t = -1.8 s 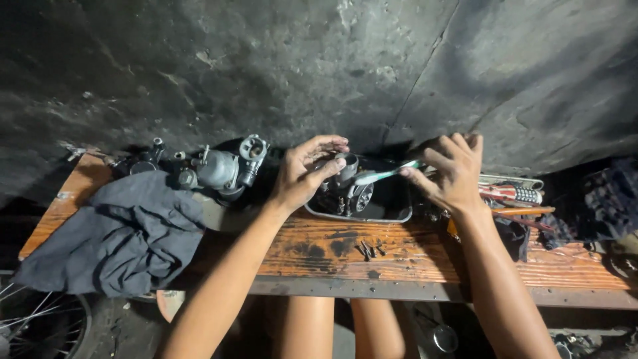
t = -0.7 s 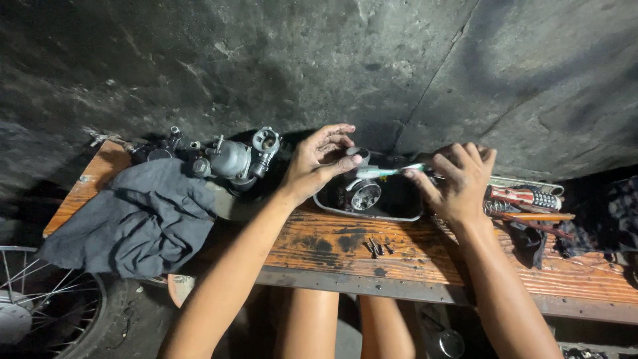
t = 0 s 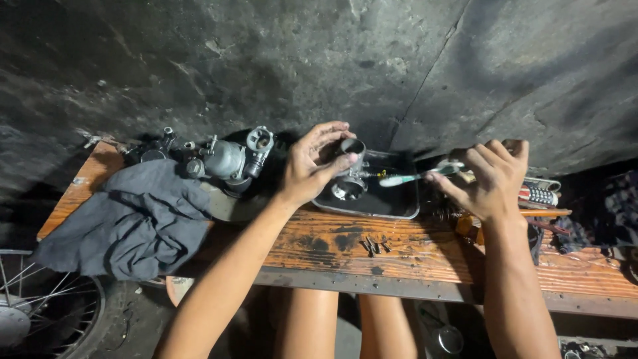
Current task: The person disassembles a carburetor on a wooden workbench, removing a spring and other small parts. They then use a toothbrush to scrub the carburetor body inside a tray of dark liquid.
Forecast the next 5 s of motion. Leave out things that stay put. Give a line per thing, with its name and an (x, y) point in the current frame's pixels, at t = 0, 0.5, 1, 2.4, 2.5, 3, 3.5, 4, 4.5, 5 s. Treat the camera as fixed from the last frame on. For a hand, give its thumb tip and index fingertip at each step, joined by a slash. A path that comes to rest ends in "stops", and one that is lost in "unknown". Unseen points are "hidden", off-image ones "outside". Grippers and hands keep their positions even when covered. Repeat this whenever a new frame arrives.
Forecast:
green and white toothbrush: (421, 176) (414, 183) (397, 173) (388, 172) (395, 170) (405, 162) (396, 178) (396, 167) (391, 176) (397, 168)
right hand: (427, 169)/(456, 161) (421, 179)/(446, 167) (407, 169)/(427, 169) (398, 172)/(422, 171) (406, 169)/(427, 167) (410, 164)/(427, 161) (403, 177)/(426, 173) (408, 167)/(434, 166) (398, 174)/(425, 170) (409, 172)/(424, 166)

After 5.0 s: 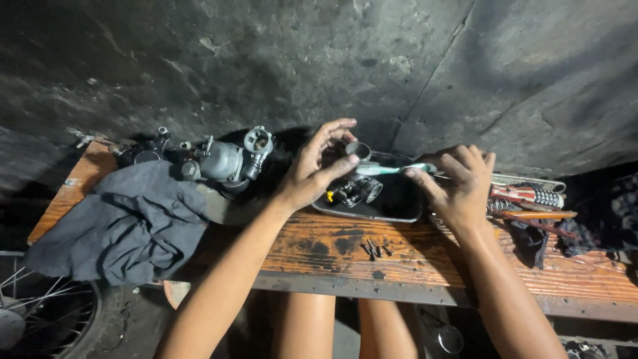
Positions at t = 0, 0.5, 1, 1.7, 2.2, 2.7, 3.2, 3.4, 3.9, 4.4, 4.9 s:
green and white toothbrush: (398, 170) (392, 176) (407, 164) (400, 171) (414, 183) (424, 176) (396, 175) (392, 180) (386, 173) (391, 178) (392, 181)
left hand: (358, 159)/(355, 121) (355, 155)/(353, 118) (354, 153)/(359, 125) (356, 155)/(359, 129) (349, 156)/(355, 129) (348, 155)/(359, 139) (355, 156)/(363, 141) (353, 156)/(362, 141) (357, 155)/(360, 133) (352, 153)/(360, 136) (349, 154)/(363, 138)
right hand: (411, 173)/(426, 167) (403, 176)/(419, 168) (412, 168)/(426, 165) (407, 172)/(423, 168) (419, 178)/(448, 165) (429, 178)/(453, 170) (405, 176)/(424, 169) (401, 179)/(423, 174) (397, 174)/(423, 168) (402, 176)/(424, 174) (401, 180)/(425, 176)

